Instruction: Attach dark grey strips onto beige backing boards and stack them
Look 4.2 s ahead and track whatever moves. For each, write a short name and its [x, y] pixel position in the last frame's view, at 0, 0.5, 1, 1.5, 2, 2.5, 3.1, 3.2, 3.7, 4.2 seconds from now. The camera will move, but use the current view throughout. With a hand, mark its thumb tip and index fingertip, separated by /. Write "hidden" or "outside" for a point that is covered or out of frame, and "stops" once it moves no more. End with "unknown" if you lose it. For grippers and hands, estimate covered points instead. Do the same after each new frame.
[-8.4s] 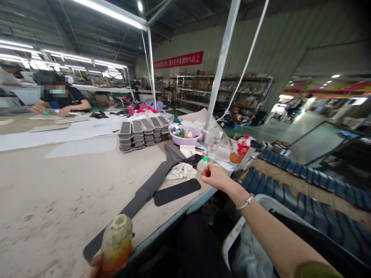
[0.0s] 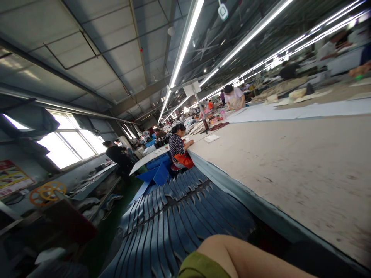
round red bottle cap: hidden hidden hidden outside outside outside outside outside outside [359, 233]

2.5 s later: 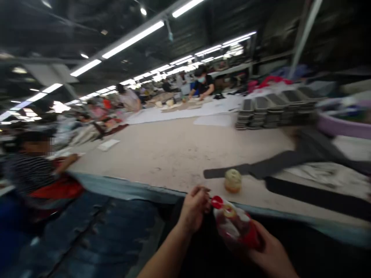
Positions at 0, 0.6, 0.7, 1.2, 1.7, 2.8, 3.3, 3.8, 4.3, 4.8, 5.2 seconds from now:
small yellowish glue bottle: [233, 181] [233, 181] [233, 181] [233, 181] [233, 181] [233, 181] [236, 183] [243, 189] [251, 199] [254, 202] [255, 202]
large plastic bottle with red label: [239, 229] [247, 231] [248, 231] [248, 236] [251, 233] [256, 233] [276, 225] [307, 199] [317, 195] [315, 199] [311, 197]
round red bottle cap: [217, 202] [220, 204] [220, 207] [198, 178] [196, 181] [192, 181] stops
left hand: [211, 193]/[214, 194] [222, 217]/[225, 198] [225, 218]/[227, 198] [204, 183]/[202, 176] [197, 183]/[193, 173] [173, 169]/[185, 170] [238, 190]/[228, 173] [242, 196]/[235, 179] [246, 209]/[242, 190] [247, 213]/[246, 193] [248, 214]/[246, 194]
right hand: [243, 245]/[242, 221] [253, 252]/[250, 226] [253, 250]/[250, 225] [253, 256]/[250, 225] [254, 251]/[251, 221] [263, 250]/[259, 220] [280, 241]/[284, 215] [321, 217]/[321, 190] [357, 212]/[328, 182] [357, 212]/[323, 183] [348, 208]/[318, 182]

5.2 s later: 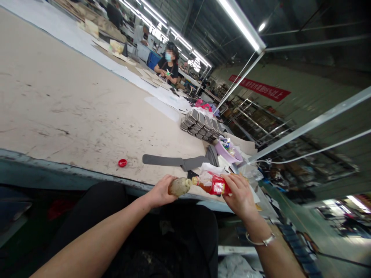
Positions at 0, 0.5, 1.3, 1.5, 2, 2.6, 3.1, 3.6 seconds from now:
large plastic bottle with red label: [216, 184] [217, 184] [220, 180] [220, 181] [221, 179] stops
right hand: [226, 189]/[222, 176] [226, 188]/[224, 176] [230, 185]/[225, 173] [231, 185]/[226, 173] [231, 183]/[226, 172] [231, 182]/[226, 171] stops

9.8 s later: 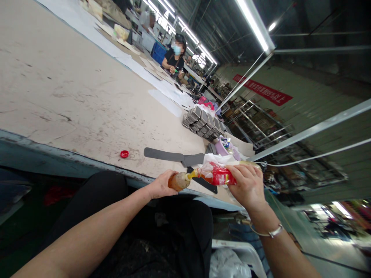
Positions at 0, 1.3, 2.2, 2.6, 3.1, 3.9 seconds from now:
large plastic bottle with red label: [221, 174] [220, 175] [216, 179] [216, 179] [216, 180] [213, 179]
right hand: [229, 176]/[226, 167] [229, 178]/[226, 168] [224, 183]/[223, 173] [224, 183]/[223, 174] [223, 184]/[222, 174] [217, 186]/[218, 174]

